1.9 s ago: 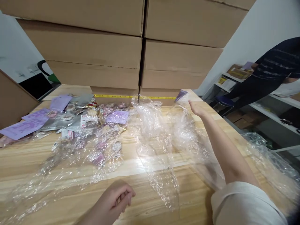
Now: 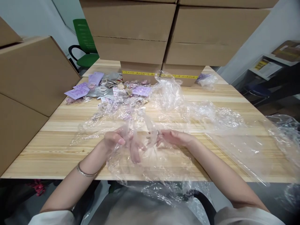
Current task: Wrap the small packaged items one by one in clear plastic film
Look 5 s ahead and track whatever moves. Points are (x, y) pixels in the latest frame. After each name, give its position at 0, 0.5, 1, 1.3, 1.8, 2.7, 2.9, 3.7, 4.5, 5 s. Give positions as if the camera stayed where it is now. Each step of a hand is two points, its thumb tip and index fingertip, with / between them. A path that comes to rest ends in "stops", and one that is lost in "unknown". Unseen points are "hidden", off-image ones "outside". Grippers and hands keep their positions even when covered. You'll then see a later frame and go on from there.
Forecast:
gold and red snack packet: hidden hidden hidden hidden hidden hidden hidden (128, 91) (130, 87) (142, 138)
clear plastic film sheet: (148, 159) (151, 144) (157, 149) (150, 153) (150, 157) (140, 151) stops
clear plastic film sheet: (101, 122) (101, 122) (101, 122) (101, 122) (101, 122) (101, 122) (105, 118) (55, 127) (56, 133) (56, 133)
left hand: (130, 139)/(138, 147) (121, 122)/(119, 127) (122, 143)/(123, 134) (101, 131)/(101, 133) (113, 138)/(113, 126) (136, 107)/(138, 94) (128, 105)/(137, 98) (87, 106)/(86, 100) (113, 123)/(106, 124) (108, 117)/(105, 122)
right hand: (171, 131)/(154, 136) (182, 119)/(176, 120) (185, 126)/(179, 125) (187, 130)/(183, 129) (158, 145)/(154, 131) (150, 137)/(144, 127) (153, 103)/(145, 99) (144, 97)/(144, 98) (133, 89)/(133, 93) (152, 138)/(153, 142)

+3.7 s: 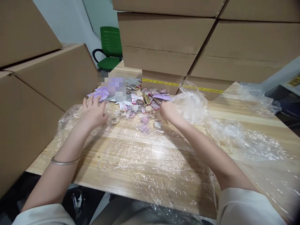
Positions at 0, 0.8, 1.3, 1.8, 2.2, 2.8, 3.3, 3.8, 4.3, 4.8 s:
gold and red snack packet: (147, 99) (149, 96) (160, 154) (164, 161) (165, 158) (159, 156) stops
clear plastic film sheet: (152, 164) (152, 164) (152, 164) (152, 164) (152, 164) (162, 172) (162, 165) (160, 147) (162, 147) (160, 154)
clear plastic film sheet: (77, 128) (80, 137) stops
left hand: (107, 111)/(107, 104) (130, 132)/(122, 130) (125, 125)/(121, 128) (156, 170)/(170, 167) (156, 164)/(172, 164) (126, 174)/(134, 172) (134, 165)/(134, 165) (134, 145)/(131, 148) (159, 164)/(168, 156) (156, 158)/(160, 158)
right hand: (163, 107)/(162, 107) (153, 98)/(152, 102) (172, 157)/(172, 160) (176, 168)/(170, 159) (205, 182)/(193, 171) (206, 198)/(194, 188) (195, 167)/(197, 171) (191, 145)/(193, 151) (167, 143)/(167, 124) (171, 158)/(156, 152)

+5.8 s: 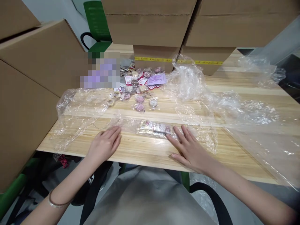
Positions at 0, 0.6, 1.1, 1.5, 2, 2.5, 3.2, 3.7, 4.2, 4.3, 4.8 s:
gold and red snack packet: (154, 129) (152, 128) (155, 127) (155, 128) (155, 128) (152, 128) (158, 127) (232, 101) (227, 69) stops
clear plastic film sheet: (154, 129) (154, 128) (165, 127) (167, 129) (163, 128) (152, 128) (158, 127) (232, 101) (227, 69) stops
clear plastic film sheet: (187, 82) (187, 82) (187, 82) (187, 82) (187, 82) (187, 82) (187, 82) (187, 82) (187, 82) (187, 82) (192, 74)
left hand: (119, 138)/(122, 131) (127, 125)/(122, 122) (153, 127)/(156, 123) (166, 132)/(172, 127) (165, 132)/(169, 131) (161, 134)/(163, 136) (159, 131)/(162, 120) (158, 111)/(160, 118) (160, 111)/(160, 119) (160, 112)/(160, 120) (158, 111)/(158, 109)
right hand: (171, 154)/(166, 135) (143, 145)/(139, 129) (158, 136)/(154, 134) (168, 141)/(161, 138) (183, 125)/(174, 121) (163, 132)/(156, 127) (164, 127)/(158, 124) (250, 95)/(242, 98) (230, 71)/(236, 71) (224, 75)/(227, 75) (202, 68)/(200, 61)

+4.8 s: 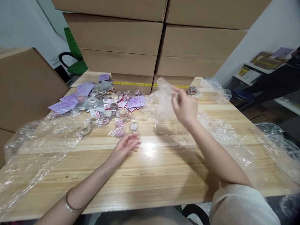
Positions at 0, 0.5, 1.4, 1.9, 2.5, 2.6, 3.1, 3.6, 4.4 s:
purple patterned sachet: (135, 102) (135, 102) (135, 102) (135, 102) (135, 102) (135, 102) (135, 102) (135, 102) (130, 97)
clear plastic film sheet: (164, 103) (139, 147) (150, 157) (143, 164) (150, 154) (148, 165) (142, 178) stops
left hand: (137, 141)/(138, 136) (133, 146)/(136, 134) (139, 150)/(141, 144) (133, 139)/(126, 130) (117, 142)/(116, 141) (111, 147)/(111, 145) (137, 170)/(140, 152) (110, 121)/(111, 113) (132, 148)/(140, 142)
right hand: (171, 97)/(170, 91) (155, 151)/(150, 154) (180, 122)/(147, 133) (153, 146)/(143, 134) (181, 125)/(180, 114) (190, 128)/(192, 123) (140, 161)/(134, 143) (138, 147)/(136, 140) (140, 102)/(134, 94)

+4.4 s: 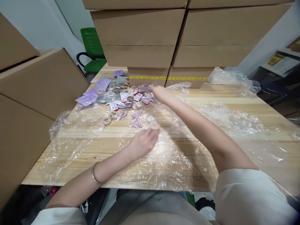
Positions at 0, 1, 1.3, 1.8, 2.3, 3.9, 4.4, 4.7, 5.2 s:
purple patterned sachet: (145, 89) (173, 145) (173, 145) (173, 145) (173, 145) (169, 149) (168, 147) (167, 149) (166, 149)
clear plastic film sheet: (162, 161) (162, 161) (162, 161) (169, 158) (175, 146) (164, 151) (169, 153) (165, 154) (168, 159)
left hand: (150, 137)/(157, 131) (111, 153)/(123, 147) (120, 158)/(136, 160) (147, 180)/(152, 157) (140, 138)/(136, 142) (165, 151)/(174, 146) (158, 168)/(164, 162) (141, 161)/(140, 164) (148, 163)/(154, 150)
right hand: (156, 94)/(149, 86) (200, 170)/(189, 151) (194, 190)/(178, 176) (205, 162)/(196, 162) (209, 155)/(211, 156) (175, 168)/(156, 163) (172, 174)/(158, 165) (187, 173)/(178, 169) (185, 169)/(176, 155)

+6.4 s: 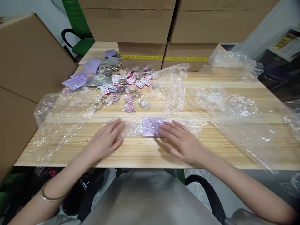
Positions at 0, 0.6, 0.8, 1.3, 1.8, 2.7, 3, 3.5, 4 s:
clear plastic film sheet: (152, 128) (153, 126) (153, 126) (168, 127) (169, 127) (169, 128) (168, 127) (164, 125) (154, 126)
left hand: (123, 137)/(125, 123) (101, 127)/(111, 118) (98, 124)/(96, 115) (148, 123)/(148, 119) (156, 131)/(156, 111) (154, 131)/(156, 122) (163, 135)/(156, 120) (164, 141)/(161, 121) (159, 137)/(156, 124)
right hand: (166, 143)/(157, 132) (147, 134)/(137, 124) (145, 137)/(137, 124) (145, 133)/(140, 128) (147, 132)/(141, 120) (154, 137)/(148, 136) (176, 151)/(172, 149) (166, 133)/(167, 117) (151, 143)/(149, 121)

